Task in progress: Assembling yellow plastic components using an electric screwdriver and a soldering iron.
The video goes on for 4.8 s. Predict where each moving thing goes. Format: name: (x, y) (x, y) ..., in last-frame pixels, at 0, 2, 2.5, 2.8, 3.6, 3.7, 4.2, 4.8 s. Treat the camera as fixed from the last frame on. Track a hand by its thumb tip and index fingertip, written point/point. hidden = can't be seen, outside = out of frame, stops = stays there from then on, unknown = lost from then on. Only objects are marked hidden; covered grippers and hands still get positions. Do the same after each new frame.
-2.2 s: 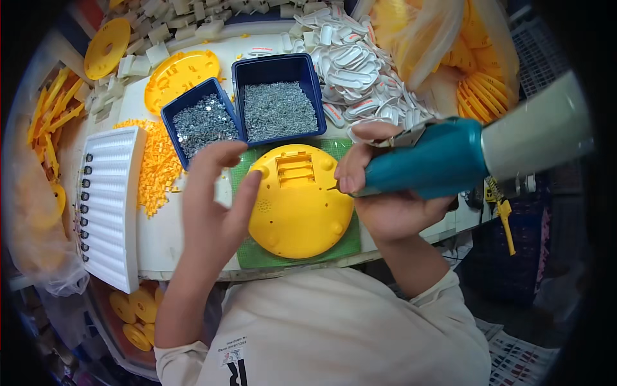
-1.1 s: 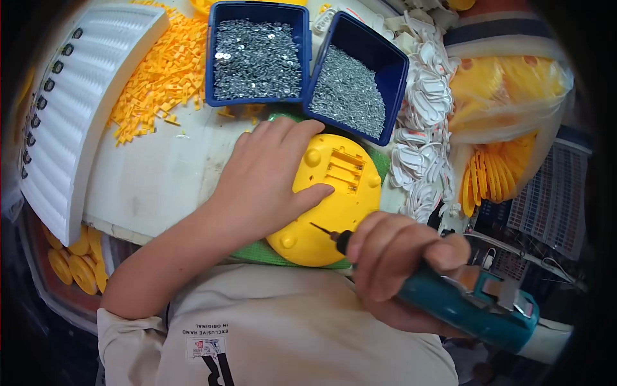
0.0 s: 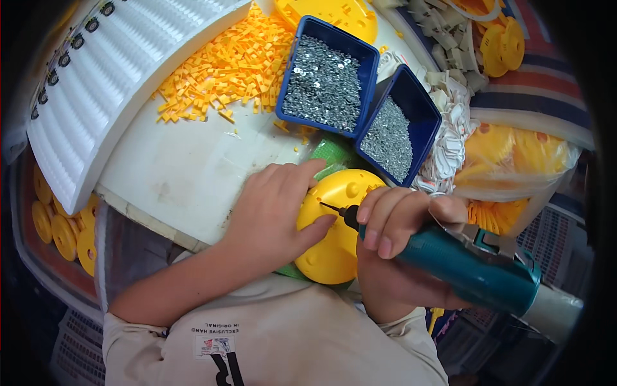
teal electric screwdriver: (453, 261) (465, 239) (475, 273) (452, 298) (440, 326) (426, 339) (403, 330) (408, 350)
left hand: (325, 218)/(323, 166) (381, 226)/(378, 190) (378, 224)/(381, 194) (365, 265)/(371, 240) (344, 263)/(366, 244) (327, 278)/(349, 253) (327, 268)/(349, 249) (288, 262)/(331, 240)
right hand: (483, 302)/(448, 186) (479, 263)/(464, 195) (481, 285)/(474, 216) (456, 321)/(457, 255) (440, 350)/(447, 281) (432, 353)/(430, 297) (410, 340)/(390, 297) (391, 352)/(404, 324)

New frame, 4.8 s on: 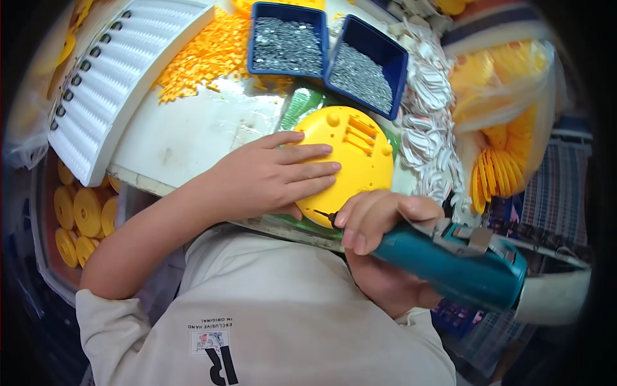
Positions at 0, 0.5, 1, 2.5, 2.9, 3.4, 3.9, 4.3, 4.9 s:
teal electric screwdriver: (439, 259) (403, 251) (441, 173) (496, 81) stops
assembled round yellow toy housing: (339, 166) (338, 161) (338, 161) (383, 146) (354, 189) (328, 203) (239, 235) (93, 223) (97, 180)
left hand: (294, 213)/(330, 177) (305, 197)/(327, 182) (297, 197)/(308, 180) (353, 158)/(362, 104) (306, 209)/(327, 203) (283, 242)/(298, 239) (210, 260)/(180, 180) (76, 246)/(82, 232) (93, 190)/(93, 193)
right hand: (416, 262)/(412, 203) (392, 276)/(354, 203) (456, 229)/(408, 111) (397, 182)/(410, 133) (381, 267)/(384, 196) (384, 213)/(368, 168) (341, 223)/(316, 144) (224, 190)/(210, 177) (209, 191)/(214, 161)

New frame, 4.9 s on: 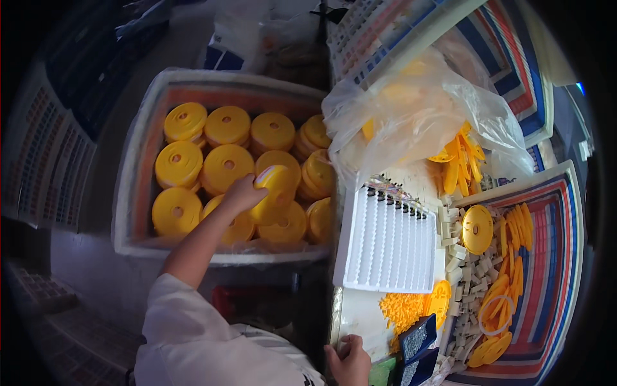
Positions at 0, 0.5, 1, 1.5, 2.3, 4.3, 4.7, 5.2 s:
assembled round yellow toy housing: (273, 193) (269, 131) (275, 125) (272, 125) hidden hidden hidden hidden
left hand: (265, 190)/(256, 182) (269, 147)/(272, 123) (277, 151)/(281, 121) (279, 150)/(282, 123) (445, 201)/(454, 198) (341, 373)/(361, 371) (362, 375)/(377, 370) (364, 369)/(367, 365)
right hand: (328, 345)/(345, 339) (323, 344)/(340, 345) (321, 349)/(335, 352) (318, 346)/(331, 349) (355, 370)/(352, 374) outside outside/(379, 380) (361, 381)/(374, 377)

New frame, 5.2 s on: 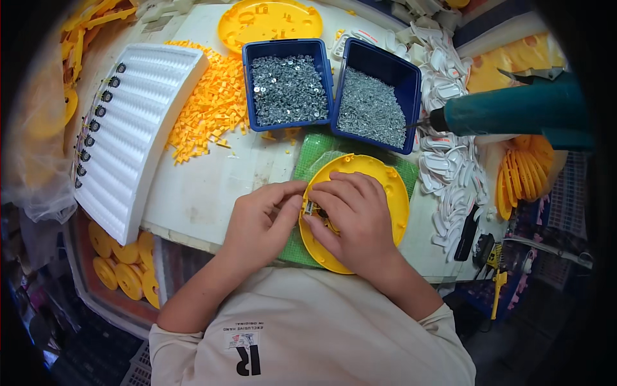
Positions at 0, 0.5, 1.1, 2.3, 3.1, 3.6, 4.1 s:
yellow base shell with wiring: (354, 212) (352, 216) (347, 215) (351, 214) (341, 214) (335, 205) (324, 198)
white curved label strip: hidden hidden hidden (386, 167) (357, 159) (369, 158) (369, 158)
yellow cover with center hole: hidden hidden hidden hidden hidden (501, 195) (508, 170)
left hand: (296, 203)/(302, 187) (301, 209)/(327, 194) (301, 213)/(328, 200) (294, 205)/(312, 182) (288, 205)/(302, 182) (278, 196)/(292, 176) (269, 191)/(286, 174)
right hand: (314, 217)/(317, 197) (361, 232)/(366, 196) (358, 230)/(366, 195) (390, 172)/(387, 161) (391, 178)/(394, 155) (490, 195)/(493, 192) (515, 183)/(515, 182)

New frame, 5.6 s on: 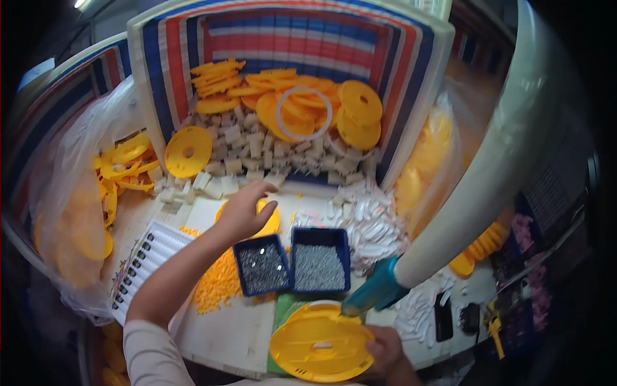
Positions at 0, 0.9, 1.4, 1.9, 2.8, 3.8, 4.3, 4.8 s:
yellow cover with center hole: (323, 347) (326, 341) (327, 337) (339, 331) (288, 322) (271, 338) (282, 337) (292, 345)
white plastic ring: (304, 114) (326, 120) (323, 147) (321, 184) (306, 326) (246, 343) (281, 340) (304, 342)
left hand: (273, 206)/(273, 191) (337, 154)/(340, 144) (317, 179)/(318, 175) (186, 219)/(189, 199) (284, 354)/(289, 347) (216, 341)/(243, 329) (215, 338)/(241, 323) (220, 325)/(256, 319)
right hand: (368, 343)/(355, 329) (380, 344)/(368, 334) (376, 351)/(367, 337) (336, 353)/(332, 339) (301, 347)/(300, 316) (312, 323)/(309, 301) (330, 311)/(334, 307) (338, 320)/(338, 310)

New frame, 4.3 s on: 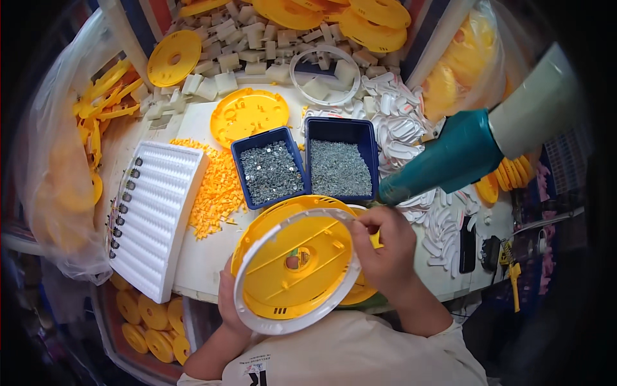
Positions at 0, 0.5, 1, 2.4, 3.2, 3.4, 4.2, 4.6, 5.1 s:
yellow base shell with wiring: (364, 280) (364, 280) (364, 280) (364, 280) (357, 257) (357, 257) (347, 271) (344, 244) (339, 254)
white curved label strip: (357, 207) (357, 207) (357, 207) (357, 207) hidden hidden (352, 268) (353, 294) hidden
yellow cover with center hole: (297, 259) (311, 271) (319, 267) (369, 281) (353, 254) (353, 253) (353, 296) (346, 298) hidden
white plastic ring: (299, 271) (312, 275) (319, 272) hidden hidden hidden hidden hidden hidden
left hand: (217, 269)/(247, 244) (220, 252)/(264, 238) (259, 259)/(261, 239) (285, 250)/(283, 232) (300, 256)/(307, 231) (300, 256)/(307, 233) (324, 297)/(313, 256) (321, 296)/(328, 246) (307, 289)/(318, 282)
right hand: (357, 224)/(364, 219) (367, 236)/(369, 223) (376, 273)/(368, 257) (385, 303)/(395, 276) (360, 271)/(356, 248) (359, 272)/(354, 250) (396, 279)/(378, 249) (389, 284)/(390, 249) (377, 225)/(378, 219)

